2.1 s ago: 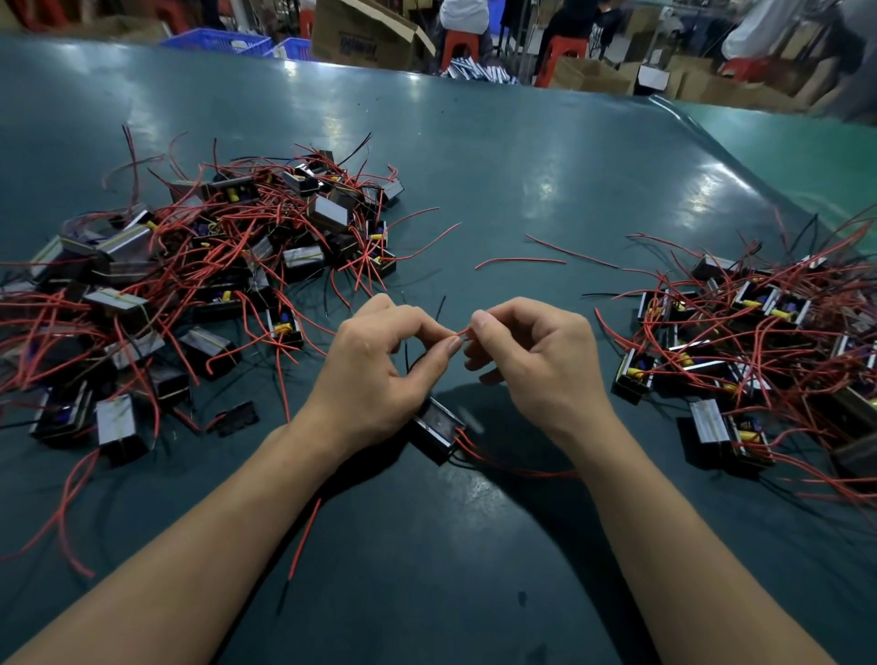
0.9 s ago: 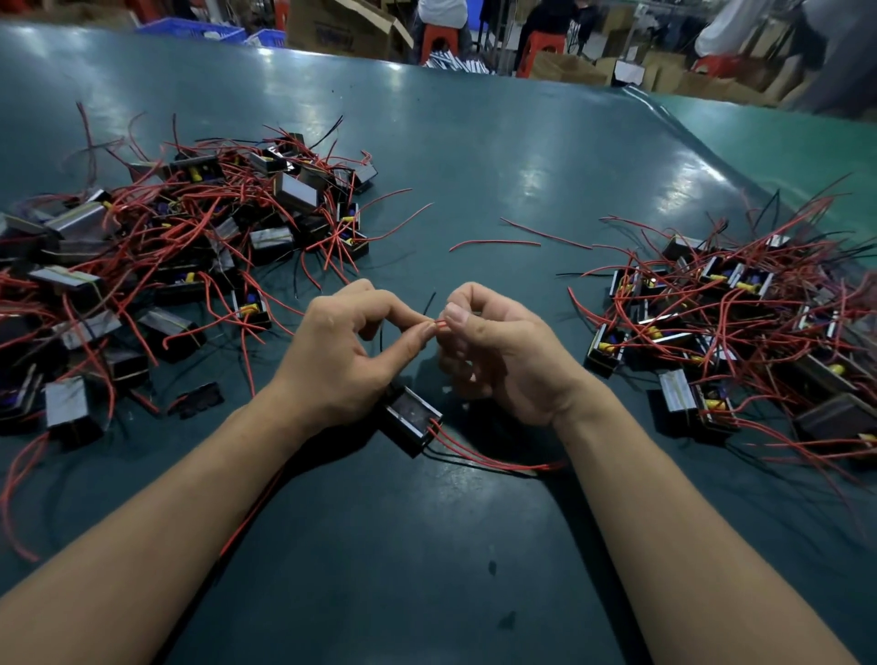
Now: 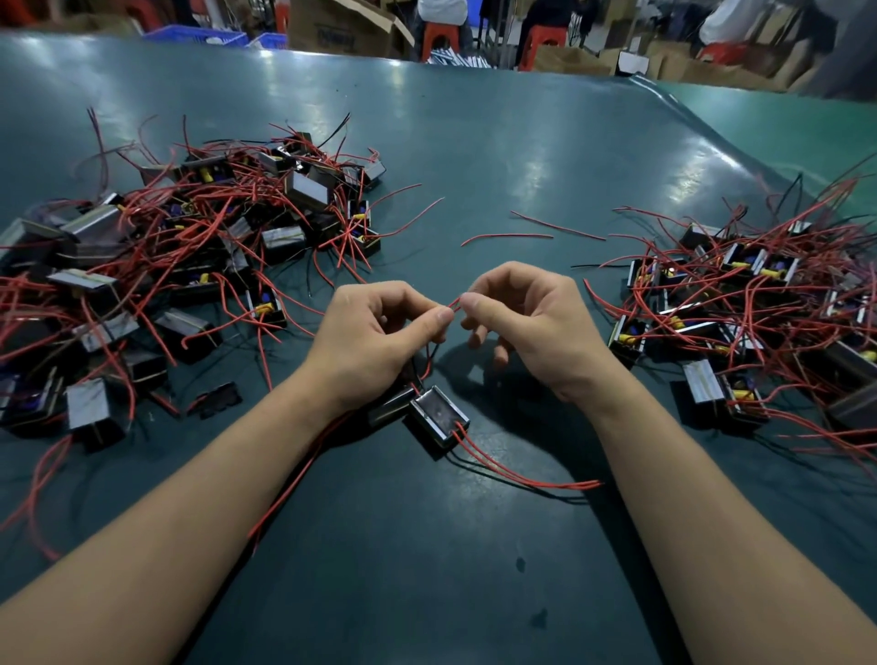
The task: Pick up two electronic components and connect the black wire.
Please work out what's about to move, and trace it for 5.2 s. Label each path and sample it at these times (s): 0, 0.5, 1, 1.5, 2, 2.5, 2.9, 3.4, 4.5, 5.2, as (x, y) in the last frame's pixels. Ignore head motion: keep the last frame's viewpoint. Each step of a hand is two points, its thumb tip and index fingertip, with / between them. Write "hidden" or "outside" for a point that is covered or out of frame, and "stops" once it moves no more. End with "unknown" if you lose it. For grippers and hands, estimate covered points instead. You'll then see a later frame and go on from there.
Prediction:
left hand: (451, 311)/(448, 322) (442, 311)/(430, 322) (446, 302)/(449, 300) (440, 298)/(448, 293) (449, 303)/(457, 301) (456, 319)/(466, 319) (449, 308)/(459, 311) (461, 317)/(468, 319) (458, 304)/(462, 296) (469, 316)/(462, 299)
right hand: (460, 300)/(469, 302) (473, 289)/(474, 304) (468, 285)/(470, 295) (468, 288)/(470, 299) (470, 287)/(469, 289) (478, 306)/(488, 324) (475, 310)/(469, 281) (477, 306)/(491, 336) (476, 281)/(458, 276) (474, 284)/(464, 274)

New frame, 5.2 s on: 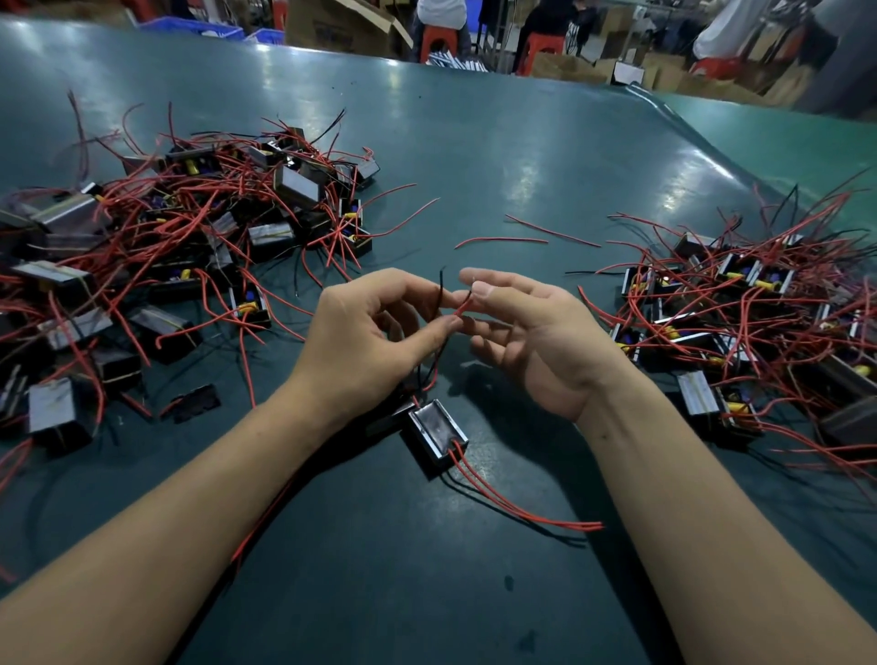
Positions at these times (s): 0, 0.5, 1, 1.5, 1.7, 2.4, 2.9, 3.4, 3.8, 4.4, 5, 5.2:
left hand: (462, 321)/(455, 303) (446, 326)/(453, 317) (439, 324)/(444, 310) (444, 323)/(461, 304) (438, 328)/(460, 310) (449, 321)/(458, 316) (444, 333)/(444, 341) (454, 338)/(459, 338) (446, 323)/(448, 327) (449, 315)/(442, 324) (442, 334)/(444, 338) (452, 336)/(448, 340)
right hand: (468, 288)/(458, 277) (475, 300)/(453, 287) (475, 307)/(477, 309) (465, 300)/(467, 300) (460, 296)/(463, 300) (466, 306)/(467, 308) (457, 301)/(457, 296) (465, 297)/(481, 327) (460, 295)/(472, 313) (459, 299)/(465, 300) (457, 306)/(460, 297) (457, 308)/(475, 324)

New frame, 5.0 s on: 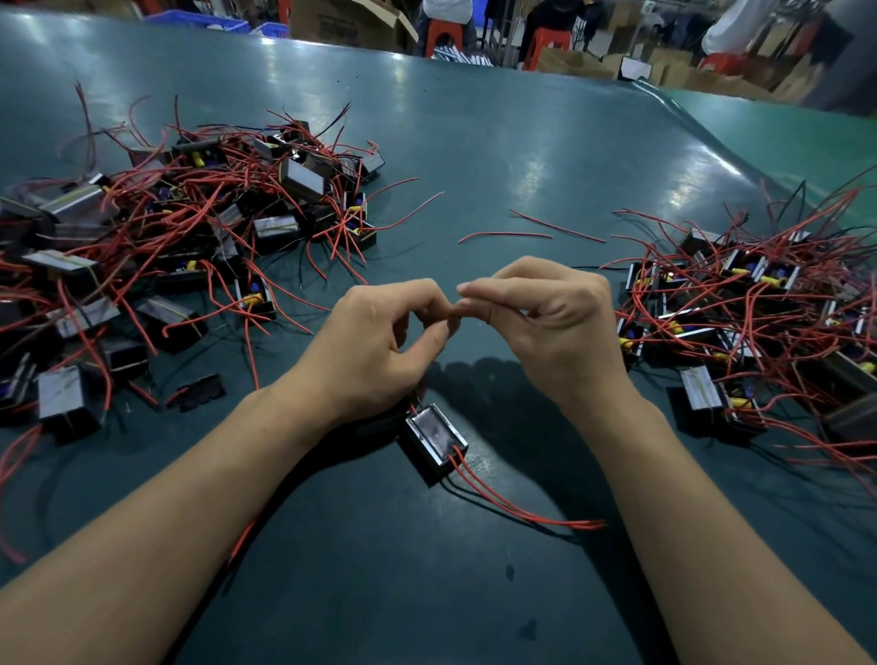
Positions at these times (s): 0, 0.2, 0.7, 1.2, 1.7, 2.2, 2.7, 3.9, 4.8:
black electronic module with red and black wires: (436, 439) (434, 440) (433, 441) (432, 441) (433, 442) (436, 442) hidden (645, 358) (645, 358)
left hand: (445, 326)/(448, 330) (456, 327)/(451, 332) (449, 322)/(448, 330) (451, 325)/(453, 329) (453, 320)/(455, 322) (445, 320)/(452, 321) (266, 201)/(302, 226) (389, 301)/(379, 240) (429, 344)/(386, 329)
right hand: (460, 298)/(463, 288) (461, 300)/(478, 316) (450, 289)/(482, 323) (477, 318)/(473, 309) (476, 320)/(495, 335) (461, 292)/(481, 339) (335, 434)/(316, 401) (410, 330)/(423, 272) (548, 272)/(542, 228)

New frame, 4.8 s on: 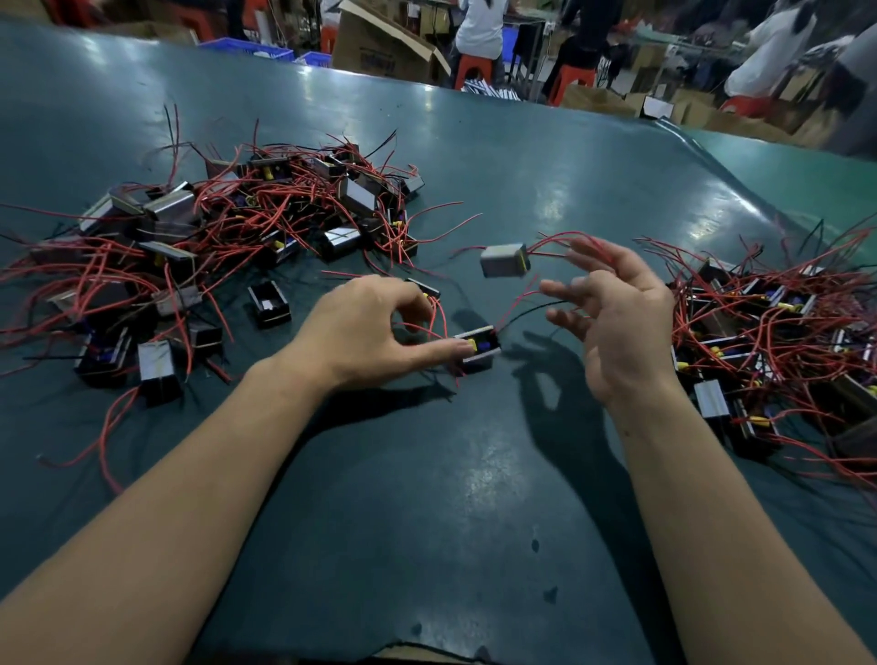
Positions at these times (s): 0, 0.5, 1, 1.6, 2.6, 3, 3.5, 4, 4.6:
open black module with yellow part and wires: (477, 348) (469, 345) (501, 363) (448, 370) (426, 355) (433, 365) (441, 366) (440, 379) (442, 386)
open black module with yellow part and wires: (504, 261) (500, 307) (519, 304) (585, 325) (528, 386) (542, 377) (513, 393) (484, 370) (485, 378)
black module with silver side and wires: (421, 292) (475, 293) (353, 259) stops
left hand: (469, 342)/(427, 329) (428, 339)/(426, 321) (373, 249)/(348, 217) (471, 313)/(413, 342) (430, 299)/(420, 251) (450, 315)/(429, 265) (457, 294)/(457, 292) (478, 290)/(473, 295) (485, 296)/(482, 304)
right hand: (576, 286)/(574, 247) (562, 279)/(550, 260) (555, 277)/(549, 273) (580, 285)/(590, 251) (579, 378)/(505, 380) (506, 311)/(505, 308) (519, 300)/(513, 298) (507, 299)/(497, 277) (489, 293)/(493, 267)

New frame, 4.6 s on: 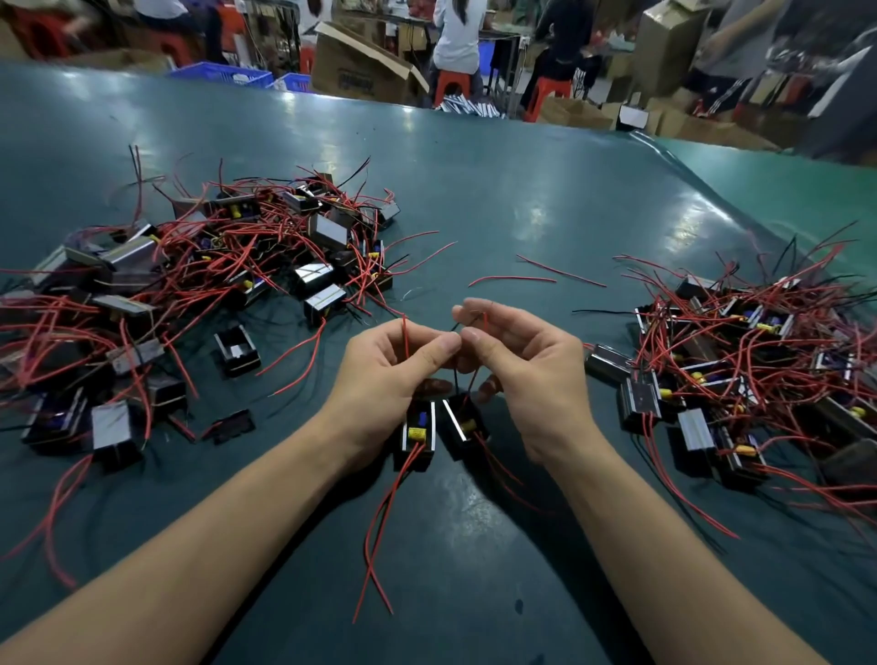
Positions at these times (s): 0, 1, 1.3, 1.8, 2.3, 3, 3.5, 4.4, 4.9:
open black module with yellow part and wires: (418, 432) (404, 422) (401, 427) (399, 432) hidden hidden hidden hidden hidden
open black module with yellow part and wires: (462, 422) (444, 429) (437, 435) (436, 436) (414, 436) (411, 437) (414, 441) (409, 438) (413, 444)
left hand: (457, 339)/(456, 344) (453, 334)/(455, 343) (447, 335)/(449, 345) (451, 339)/(450, 350) (444, 346)/(441, 358) (444, 349)/(443, 357) (452, 356)/(451, 368) (442, 350)/(441, 362) (454, 357)/(450, 367)
right hand: (463, 332)/(465, 306) (475, 327)/(477, 334) (471, 338)/(474, 338) (479, 327)/(484, 335) (473, 335)/(472, 335) (468, 347)/(484, 352) (491, 346)/(481, 341) (509, 333)/(499, 319) (484, 348)/(489, 357)

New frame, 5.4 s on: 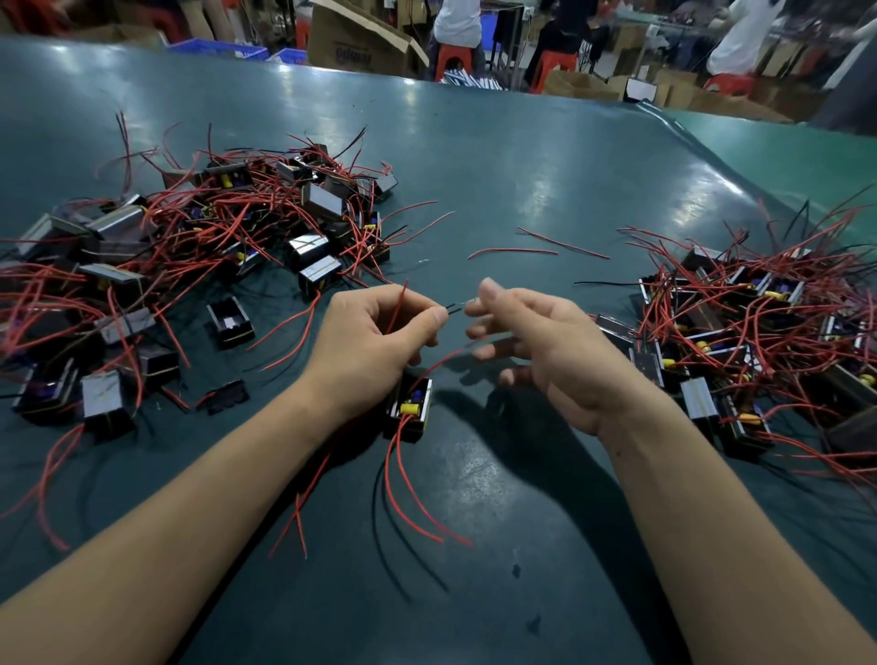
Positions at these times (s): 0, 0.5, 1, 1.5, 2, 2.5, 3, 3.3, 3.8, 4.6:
left hand: (440, 313)/(442, 322) (429, 291)/(433, 283) (456, 320)/(458, 324) (458, 323)/(461, 327) (458, 321)/(469, 322) (449, 301)/(467, 309) (449, 307)/(463, 316) (447, 309)/(461, 327) (438, 297)/(454, 314) (451, 318)/(464, 337)
right hand: (477, 291)/(470, 322) (467, 321)/(485, 329) (481, 320)/(479, 315) (494, 304)/(505, 321) (490, 295)/(481, 305) (468, 295)/(470, 308) (474, 291)/(476, 306) (478, 294)/(487, 306) (474, 302)/(467, 304) (467, 302)/(469, 284)

